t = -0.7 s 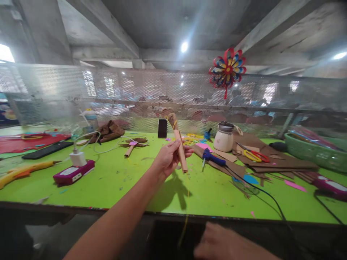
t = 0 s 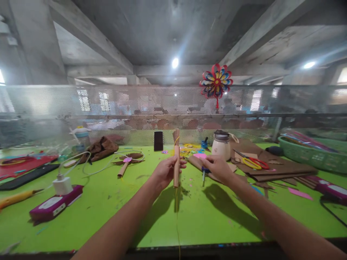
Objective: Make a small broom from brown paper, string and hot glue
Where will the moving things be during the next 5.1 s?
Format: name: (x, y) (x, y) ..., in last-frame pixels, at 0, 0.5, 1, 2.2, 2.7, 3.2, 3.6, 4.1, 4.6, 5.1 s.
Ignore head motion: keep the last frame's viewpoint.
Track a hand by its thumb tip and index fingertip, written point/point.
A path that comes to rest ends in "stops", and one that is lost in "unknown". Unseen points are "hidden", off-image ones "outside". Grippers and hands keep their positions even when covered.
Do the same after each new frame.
brown paper broom tied with yellow string: (177, 159) (169, 163) (169, 165) (179, 167) stops
blue hot glue gun: (206, 167) (207, 167) (208, 167) (202, 157) (202, 158) (202, 158) (202, 159) (201, 159) (199, 163) (203, 158)
left hand: (178, 158)/(182, 159) (170, 161)/(174, 162) (170, 163)/(174, 163) (179, 168)/(181, 170) stops
right hand: (201, 159)/(205, 170) (212, 166)/(213, 168) (210, 171)/(213, 169) (202, 163)/(203, 168) (202, 162)/(202, 169) (203, 163)/(201, 167) (203, 164)/(201, 167) (202, 165)/(200, 166) (201, 169)/(201, 173) (203, 164)/(200, 164)

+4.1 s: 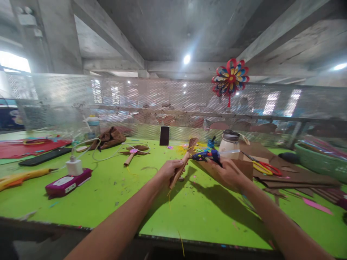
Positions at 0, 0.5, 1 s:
right hand: (209, 161)/(206, 162) (207, 165)/(206, 169) (210, 160)/(206, 161)

